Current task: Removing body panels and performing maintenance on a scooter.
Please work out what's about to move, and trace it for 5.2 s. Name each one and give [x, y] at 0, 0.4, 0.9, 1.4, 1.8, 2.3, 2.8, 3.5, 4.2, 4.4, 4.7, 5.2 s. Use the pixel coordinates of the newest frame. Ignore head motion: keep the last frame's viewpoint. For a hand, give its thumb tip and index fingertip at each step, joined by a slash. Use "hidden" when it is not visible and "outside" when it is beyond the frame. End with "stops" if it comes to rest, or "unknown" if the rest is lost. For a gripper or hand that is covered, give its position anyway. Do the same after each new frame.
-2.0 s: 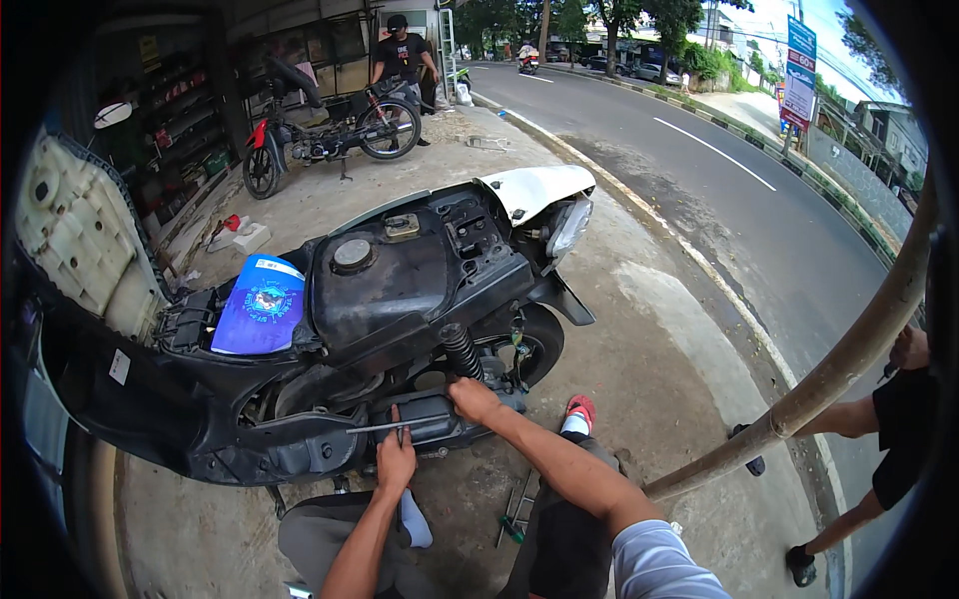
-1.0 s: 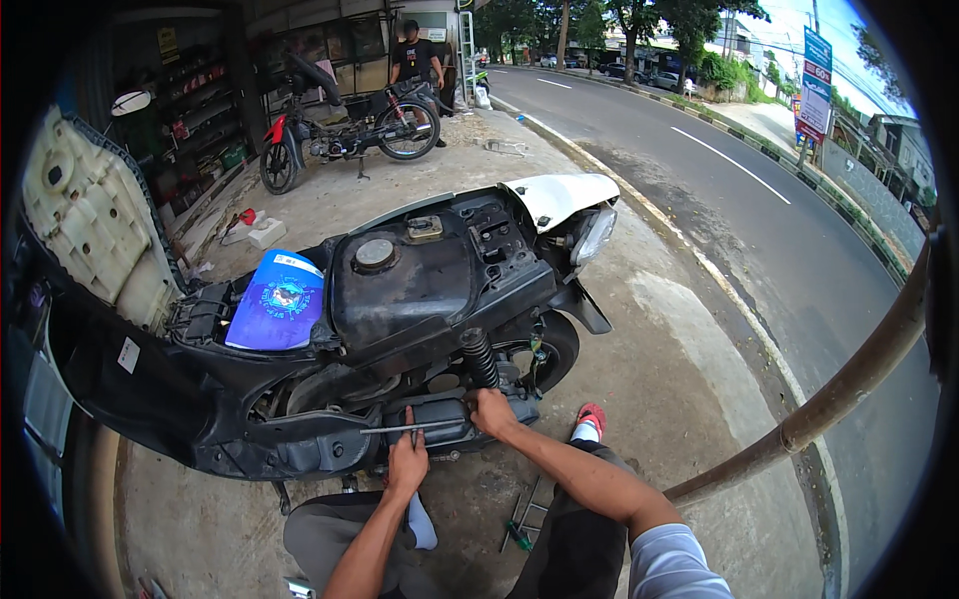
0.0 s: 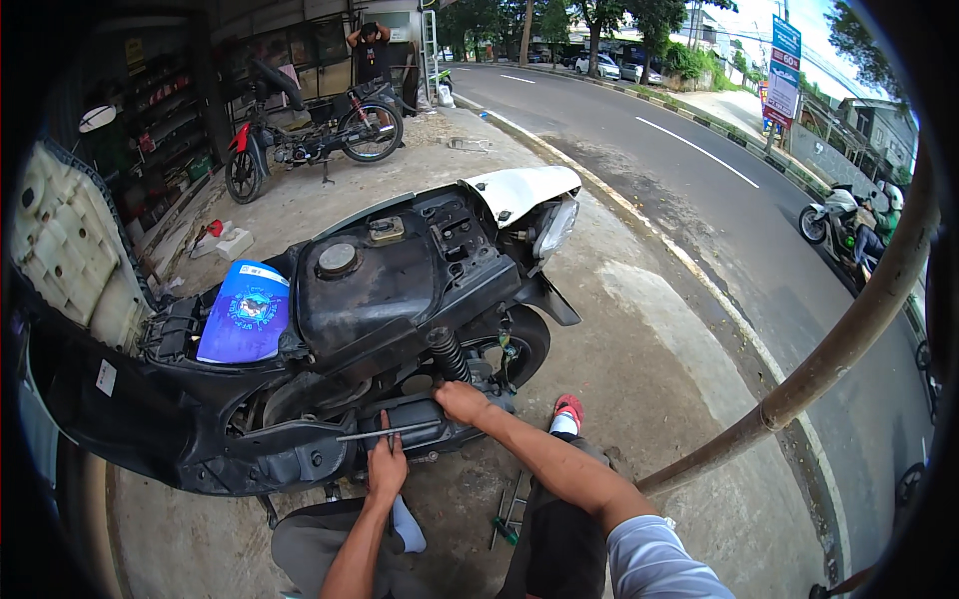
steel T-handle socket wrench: [388, 431] [387, 432] [384, 434] [381, 432] [372, 430] [354, 412] [342, 408] [384, 434] [393, 432] [391, 433] [391, 432] [400, 434]
left hand: [394, 437]/[379, 411] [393, 436]/[378, 410] [394, 438]/[379, 412] [389, 435]/[376, 411] [382, 430]/[369, 407] [374, 416]/[361, 395] [362, 409]/[350, 391] [391, 438]/[374, 412] [400, 440]/[381, 409] [395, 438]/[377, 411] [396, 437]/[379, 409] [406, 440]/[387, 411]
right hand: [447, 407]/[439, 399] [447, 407]/[436, 399] [446, 409]/[442, 403] [439, 408]/[436, 404] [427, 409]/[423, 401] [398, 379]/[395, 376] [376, 366]/[376, 363] [431, 405]/[423, 401] [435, 407]/[432, 401] [438, 405]/[434, 400] stops

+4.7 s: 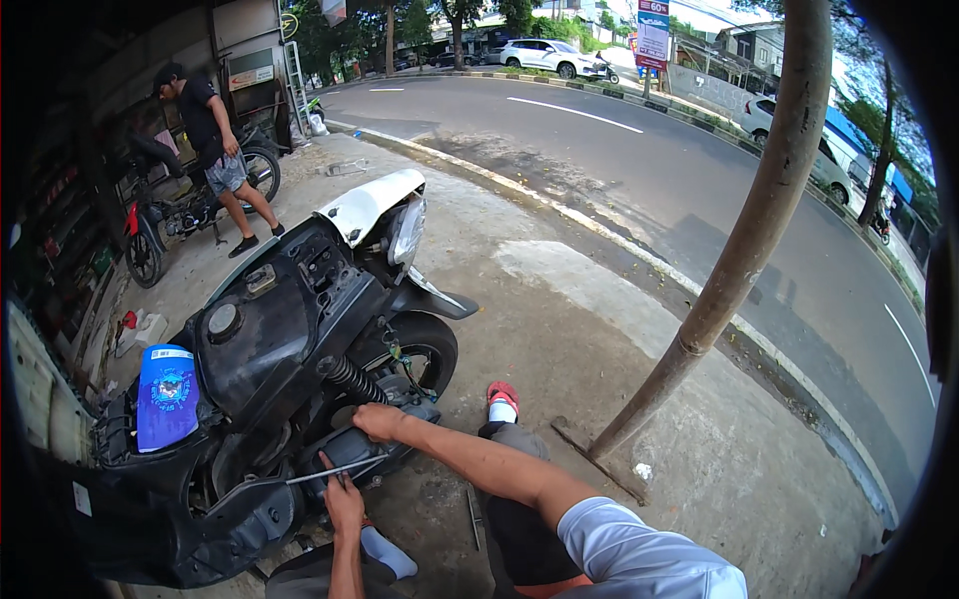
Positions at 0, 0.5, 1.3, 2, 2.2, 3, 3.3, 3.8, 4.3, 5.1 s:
steel T-handle socket wrench: [336, 470] [343, 469] [343, 470] [341, 468] [351, 476] [324, 470] [327, 470] [342, 460] [347, 460] [378, 449]
screwdriver with thick dark green handle: [525, 502] [525, 502] [525, 502] [525, 502] [525, 502] [525, 502] [525, 495] [300, 304] [250, 301] [201, 298]
left hand: [343, 473]/[317, 451] [351, 473]/[324, 452] [351, 475]/[322, 453] [352, 474]/[322, 451] [360, 480]/[331, 459] [335, 471]/[312, 450] [338, 470]/[313, 449] [351, 461]/[323, 439] [356, 465]/[329, 442] [383, 461]/[362, 433]
right hand: [369, 431]/[366, 427] [376, 431]/[370, 426] [377, 431]/[370, 425] [375, 427]/[369, 423] [383, 438]/[379, 431] [517, 525]/[531, 526] [519, 490]/[515, 505] [312, 346]/[336, 350] [192, 245]/[239, 260] [202, 300]/[234, 331]

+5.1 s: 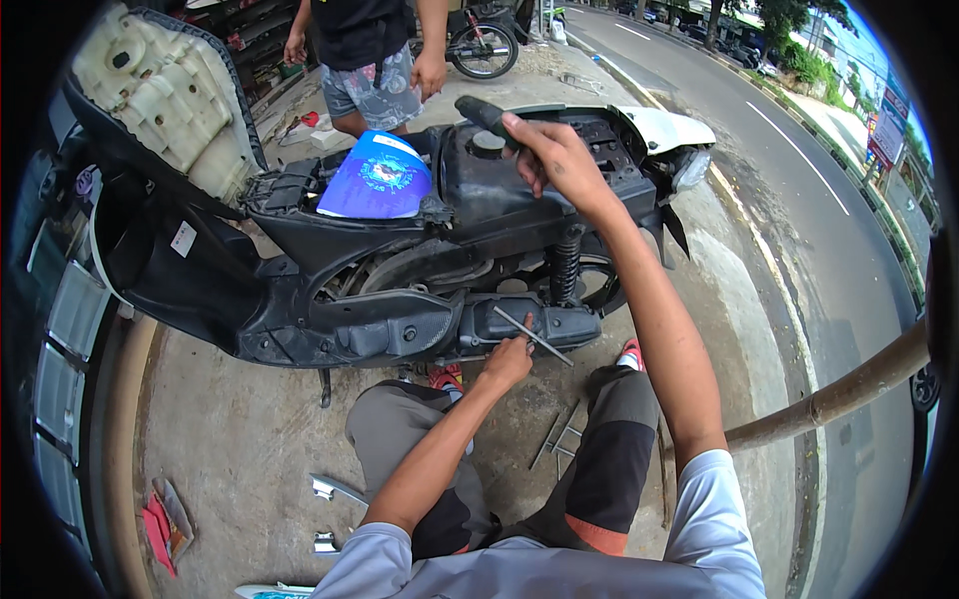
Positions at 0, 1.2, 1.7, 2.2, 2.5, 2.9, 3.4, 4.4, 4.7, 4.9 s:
steel T-handle socket wrench: [532, 335] [495, 339] [499, 338] [510, 347] [522, 341] [530, 347] [518, 337] [531, 340] stops
screwdriver with thick dark green handle: [490, 118] [619, 513] [527, 503] stops
long thin red-handled screwdriver: hidden [562, 513] [540, 509] [641, 489] [709, 351] [581, 174] hidden hidden hidden hidden
left hand: [529, 348]/[527, 314] [502, 352]/[512, 311] [508, 349]/[509, 307] [510, 357]/[512, 315] [522, 351]/[518, 308] [528, 357]/[521, 315] [518, 356]/[521, 314] [522, 363]/[507, 325] [517, 366]/[508, 316] [513, 366]/[505, 315]
right hand: [510, 119]/[513, 161] [618, 512]/[610, 525] [528, 556]/[538, 554] [624, 539]/[621, 542] [657, 444]/[656, 443] [605, 309]/[602, 308] [578, 244]/[575, 244] [551, 310]/[538, 298] stops

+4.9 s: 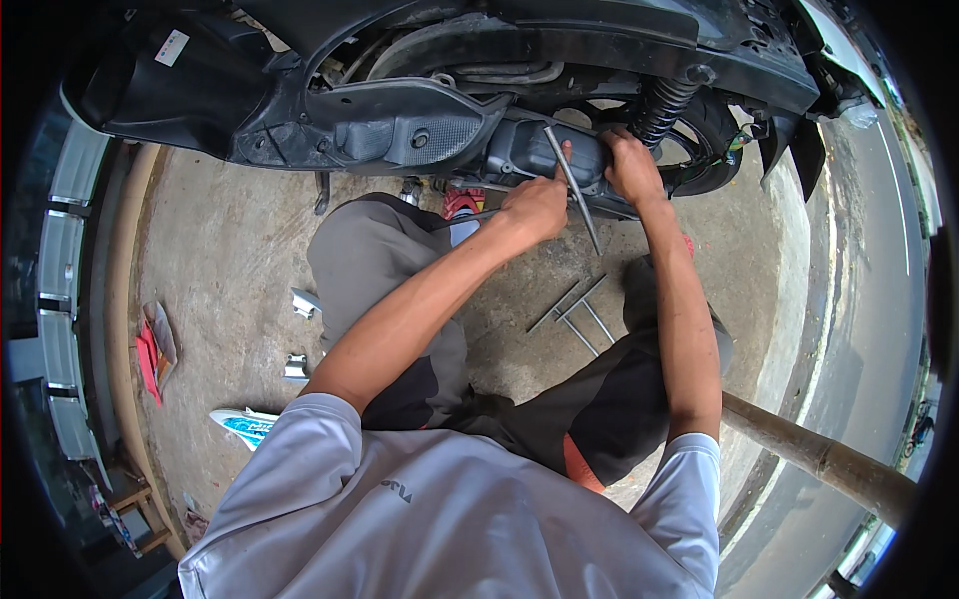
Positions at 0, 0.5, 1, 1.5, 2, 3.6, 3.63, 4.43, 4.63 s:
steel T-handle socket wrench: [572, 186] [567, 186] [559, 184] [557, 185] [515, 151] [548, 188] stops
left hand: [548, 208]/[557, 142] [545, 207]/[553, 143] [542, 208]/[554, 140] [542, 205]/[554, 137] [506, 157]/[537, 112] [538, 197]/[558, 144] stops
right hand: [617, 161]/[602, 135] [615, 162]/[599, 138] [612, 156]/[602, 142] [604, 153]/[597, 137] [571, 131]/[570, 119] [608, 168]/[593, 141] stops

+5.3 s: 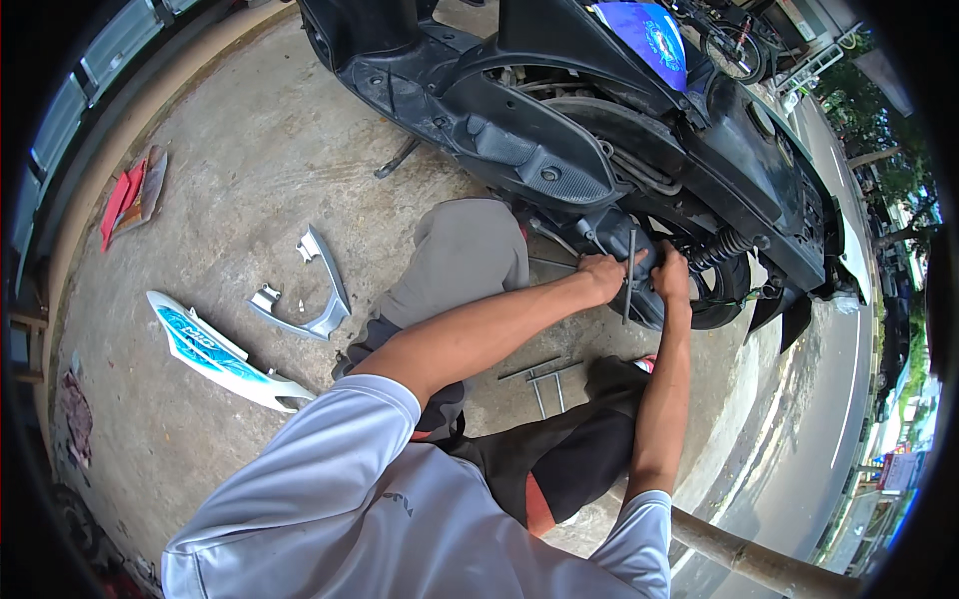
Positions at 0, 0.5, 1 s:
steel T-handle socket wrench: [629, 276] [614, 284] [609, 260]
left hand: [606, 280]/[642, 248] [593, 294]/[634, 266] [595, 274]/[633, 246]

